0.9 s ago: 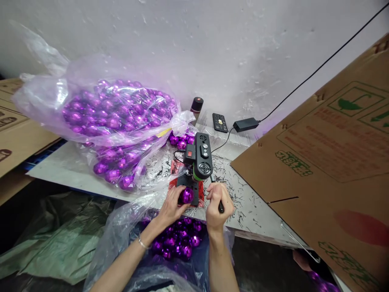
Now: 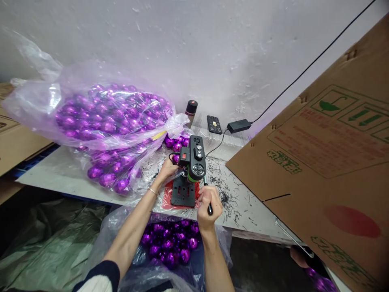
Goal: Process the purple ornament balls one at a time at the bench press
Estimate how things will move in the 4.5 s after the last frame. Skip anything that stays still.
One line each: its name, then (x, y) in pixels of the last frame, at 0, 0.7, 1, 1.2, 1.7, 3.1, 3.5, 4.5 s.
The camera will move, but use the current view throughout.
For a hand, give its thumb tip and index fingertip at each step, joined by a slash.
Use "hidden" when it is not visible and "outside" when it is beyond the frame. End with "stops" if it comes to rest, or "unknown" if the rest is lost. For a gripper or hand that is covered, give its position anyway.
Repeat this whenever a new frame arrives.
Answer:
purple ornament ball: (176, 158) (165, 189) (171, 189) (170, 187) (181, 186) (187, 187) stops
black press lever handle: (209, 204) (212, 202) (216, 198) (216, 198) (215, 200) (205, 207) (206, 207) (217, 198)
left hand: (182, 162)/(178, 158) (170, 187)/(168, 184) (169, 182)/(172, 181) (167, 179)/(172, 183) (187, 191)/(180, 179) (191, 193)/(186, 180) (191, 193)/(186, 180) (191, 196)/(186, 182)
right hand: (208, 192)/(199, 204) (210, 188)/(202, 201) (212, 182)/(206, 198) (212, 183)/(205, 200) (211, 184)/(203, 197) (206, 199)/(196, 205) (205, 201)/(197, 206) (213, 183)/(205, 197)

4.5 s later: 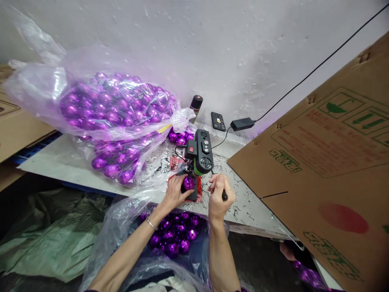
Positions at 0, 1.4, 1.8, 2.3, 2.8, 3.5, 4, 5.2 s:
purple ornament ball: hidden (169, 149) (171, 175) (185, 179) (189, 181) (188, 181) (188, 182) (183, 205)
black press lever handle: (222, 191) (215, 197) (221, 192) (222, 192) (220, 195) (210, 200) (209, 200) (216, 198)
left hand: (193, 190)/(189, 177) (174, 144)/(171, 145) (168, 172)/(170, 171) (188, 184)/(182, 174) (191, 188)/(188, 176) (191, 188)/(187, 175) (191, 187)/(187, 175) (166, 173)/(166, 162)
right hand: (220, 178)/(210, 190) (214, 185)/(205, 196) (218, 177)/(209, 189) (219, 178)/(210, 191) (217, 181)/(209, 194) (209, 194)/(199, 198) (208, 195)/(199, 200) (214, 185)/(206, 197)

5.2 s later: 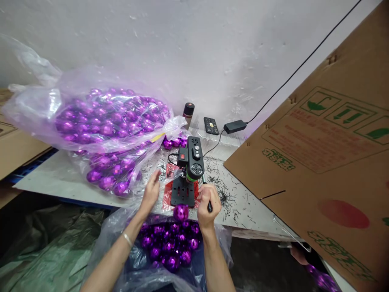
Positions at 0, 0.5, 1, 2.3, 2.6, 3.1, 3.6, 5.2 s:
purple ornament ball: hidden hidden (168, 156) (185, 188) (186, 187) (186, 188) (186, 189) hidden
right hand: (207, 190)/(199, 202) (205, 192)/(198, 201) (206, 191)/(199, 201) (209, 183)/(202, 197) (208, 189)/(200, 200) (204, 199)/(196, 205) (204, 200)/(195, 205) (207, 194)/(199, 204)

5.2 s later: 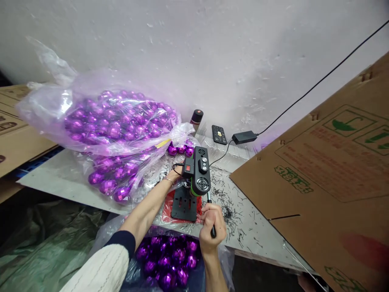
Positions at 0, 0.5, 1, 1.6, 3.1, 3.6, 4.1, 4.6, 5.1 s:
purple ornament ball: hidden (165, 173) (176, 193) (186, 196) stops
black press lever handle: (212, 225) (213, 223) (217, 221) (217, 222) (206, 223) (204, 223) (201, 220) (200, 219) (209, 222)
right hand: (211, 211)/(202, 223) (210, 210)/(200, 220) (215, 204)/(205, 217) (213, 206)/(203, 217) (205, 218)/(196, 222) (201, 216)/(194, 218) (198, 216)/(192, 216) (194, 215)/(191, 215) (205, 213)/(198, 217)

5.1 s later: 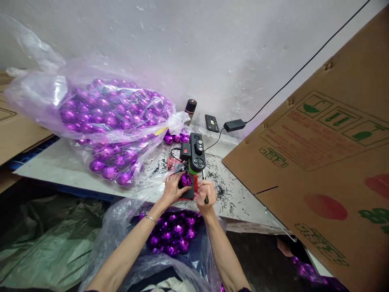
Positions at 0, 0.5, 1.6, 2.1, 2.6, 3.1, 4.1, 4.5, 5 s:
purple ornament ball: (186, 179) (180, 185) hidden hidden hidden hidden hidden hidden hidden
purple ornament ball: hidden hidden hidden hidden (163, 170) (163, 170) (178, 177) (183, 180) (185, 181)
black press lever handle: (205, 195) (215, 187) (213, 185) stops
left hand: (189, 185)/(185, 173) (184, 189)/(179, 176) (71, 136)/(60, 139) unknown
right hand: (203, 187)/(196, 192) (212, 172)/(204, 184) (129, 170)/(131, 156) (127, 184)/(118, 171) (125, 191)/(116, 179) (125, 216)/(121, 201) (148, 237)/(143, 228) (156, 235)/(150, 227) (203, 187)/(216, 174)

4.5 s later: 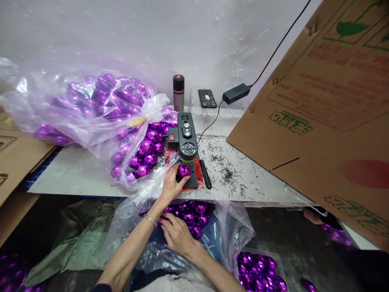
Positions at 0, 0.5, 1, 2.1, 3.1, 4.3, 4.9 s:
purple ornament ball: hidden hidden hidden hidden (149, 151) (186, 171) (186, 171)
black press lever handle: (205, 174) (205, 175) (202, 185) (207, 182) (204, 185) (208, 178) (202, 186)
left hand: (188, 176)/(181, 164) (190, 176)/(183, 164) (191, 177)/(184, 164) (190, 176)/(184, 163) (153, 153)/(148, 143) (188, 175)/(181, 165) (189, 175)/(183, 165)
right hand: (164, 228)/(157, 222) (196, 179)/(207, 162) (199, 180)/(193, 186) (202, 172)/(197, 182) (200, 172)/(194, 185) (202, 164)/(197, 179) (200, 178)/(193, 186)

